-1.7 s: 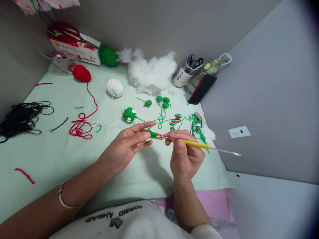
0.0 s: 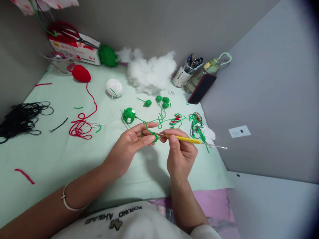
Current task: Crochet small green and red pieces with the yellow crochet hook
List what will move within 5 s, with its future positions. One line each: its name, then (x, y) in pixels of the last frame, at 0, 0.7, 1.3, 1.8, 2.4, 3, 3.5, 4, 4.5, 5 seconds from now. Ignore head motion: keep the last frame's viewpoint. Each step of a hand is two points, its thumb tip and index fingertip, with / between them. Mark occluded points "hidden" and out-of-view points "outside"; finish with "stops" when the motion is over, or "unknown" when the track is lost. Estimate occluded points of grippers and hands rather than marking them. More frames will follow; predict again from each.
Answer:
yellow crochet hook: (185, 139) (187, 148) (183, 142) (183, 139) (194, 137) (190, 138) (191, 139) (191, 139) (187, 156) (181, 154)
left hand: (157, 134)/(159, 124) (157, 136)/(159, 124) (157, 139)/(156, 121) (158, 138)/(159, 124) (157, 135)/(157, 123) (157, 138)/(152, 118) (157, 138)/(151, 117) (157, 139)/(153, 118) (157, 139)/(152, 117) (156, 136)/(158, 127)
right hand: (170, 135)/(164, 133) (170, 141)/(165, 138) (170, 137)/(164, 135) (170, 135)/(164, 134) (184, 133)/(176, 133) (179, 136)/(171, 136) (179, 137)/(170, 137) (178, 137)/(170, 137) (169, 145)/(164, 141) (166, 143)/(161, 138)

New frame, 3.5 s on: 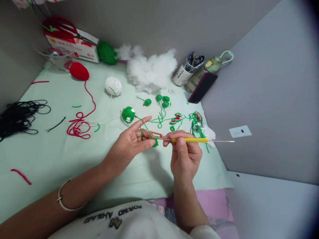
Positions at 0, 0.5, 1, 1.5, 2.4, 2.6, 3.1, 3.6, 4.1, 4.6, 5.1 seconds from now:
yellow crochet hook: (192, 140) (192, 140) (188, 157) (182, 156) (186, 133) (188, 134) (175, 170) (186, 144) (190, 149) (187, 140) (190, 143)
left hand: (157, 139)/(151, 116) (157, 140)/(153, 118) (157, 139)/(152, 117) (156, 136)/(158, 126) (156, 136)/(159, 125) (155, 136)/(158, 124) (154, 137)/(152, 120) (154, 136)/(157, 123) (155, 133)/(159, 127) (156, 138)/(157, 124) (155, 136)/(154, 124)
right hand: (180, 137)/(171, 138) (179, 137)/(171, 138) (170, 146)/(164, 141) (167, 143)/(161, 138) (177, 131)/(169, 133) (178, 133)/(169, 135) (158, 151)/(152, 146) (172, 139)/(164, 137) (169, 141)/(163, 137) (173, 136)/(167, 134) (177, 139)/(170, 136)

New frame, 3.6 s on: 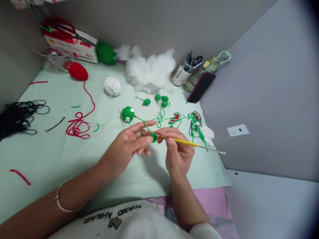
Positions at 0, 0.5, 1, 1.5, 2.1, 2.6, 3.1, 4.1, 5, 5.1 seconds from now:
yellow crochet hook: (185, 142) (188, 147) (185, 139) (189, 141) (181, 153) (187, 140) (184, 149) (160, 166) (189, 142) (183, 145)
left hand: (153, 135)/(156, 122) (154, 132)/(158, 126) (155, 137)/(156, 123) (154, 134)/(153, 123) (156, 141)/(153, 119) (158, 140)/(149, 117) (154, 134)/(149, 116) (155, 137)/(151, 117) (155, 134)/(155, 121) (157, 136)/(155, 118)
right hand: (171, 137)/(163, 136) (167, 140)/(162, 136) (172, 135)/(166, 133) (175, 137)/(168, 135) (165, 142)/(160, 137) (175, 137)/(167, 135) (165, 138)/(161, 134) (153, 145)/(147, 141) (172, 138)/(166, 135) (165, 139)/(160, 135)

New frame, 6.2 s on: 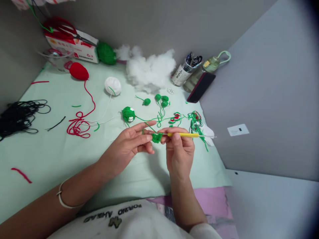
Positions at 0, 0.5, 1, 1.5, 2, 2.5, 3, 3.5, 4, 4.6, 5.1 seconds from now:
yellow crochet hook: (184, 135) (183, 132) (194, 145) (163, 179) (160, 170) (192, 140) (186, 139) (192, 139) (186, 137) (194, 140) (192, 153)
small green crochet piece with red clip: (157, 137) (157, 139) (155, 138) (154, 132) (152, 132) (152, 135) (157, 137) (154, 135) (156, 136) (155, 137) (153, 135)
left hand: (156, 135)/(157, 122) (158, 135)/(158, 124) (154, 133)/(154, 121) (154, 135)/(149, 117) (153, 134)/(149, 113) (153, 132)/(153, 115) (158, 136)/(158, 120) (154, 132)/(153, 117) (157, 134)/(151, 114) (154, 135)/(152, 114) (155, 133)/(155, 120)
right hand: (174, 133)/(168, 132) (176, 130)/(169, 133) (175, 141)/(166, 137) (154, 149)/(146, 144) (155, 145)/(147, 140) (179, 137)/(173, 135) (167, 134)/(163, 132) (177, 135)/(172, 133) (174, 132)/(168, 132) (179, 136)/(170, 135) (167, 144)/(163, 139)

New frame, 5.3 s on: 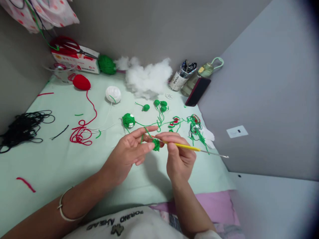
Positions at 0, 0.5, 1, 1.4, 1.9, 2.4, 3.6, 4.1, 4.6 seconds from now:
yellow crochet hook: (186, 147) (190, 146) (187, 143) (180, 149) (195, 142) (190, 146) (185, 147) (183, 166) (193, 146)
small green crochet piece with red clip: (156, 144) (151, 140) (152, 141) (154, 142) (151, 144) (153, 144) (152, 144) (154, 144) (151, 143)
left hand: (156, 140)/(157, 127) (153, 137)/(155, 128) (153, 138)/(155, 127) (158, 140)/(157, 126) (157, 144)/(157, 128) (158, 143)/(154, 138) (157, 149)/(154, 121) (158, 144)/(156, 126) (155, 139)/(158, 131)
right hand: (172, 141)/(164, 141) (171, 142)/(165, 138) (174, 139)/(167, 138) (161, 143)/(156, 140) (182, 139)/(176, 138) (176, 143)/(170, 141) (171, 145)/(165, 144) (166, 150)/(163, 145) (177, 143)/(171, 141)

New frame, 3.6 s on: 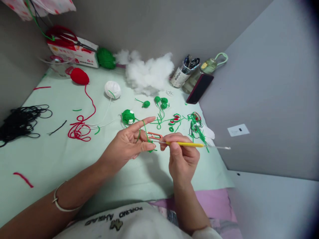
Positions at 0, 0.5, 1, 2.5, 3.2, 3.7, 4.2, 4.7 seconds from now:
yellow crochet hook: (186, 144) (184, 164) (195, 144) (187, 140) (173, 173) (156, 175) (179, 157) (181, 142)
small green crochet piece with red clip: (152, 141) (154, 141) (151, 140) (154, 138) (151, 137) (148, 135) (150, 137) (151, 140)
left hand: (157, 146)/(154, 118) (158, 141)/(157, 123) (155, 136)/(158, 127) (152, 139)/(154, 124) (148, 138)/(153, 126) (143, 133)/(149, 126) (152, 133)/(153, 121) (154, 138)/(156, 125)
right hand: (172, 142)/(166, 141) (166, 147)/(163, 142) (178, 140)/(172, 139) (177, 137)/(170, 136) (157, 153)/(153, 145) (146, 152)/(144, 144) (160, 145)/(157, 139) (166, 139)/(161, 137)

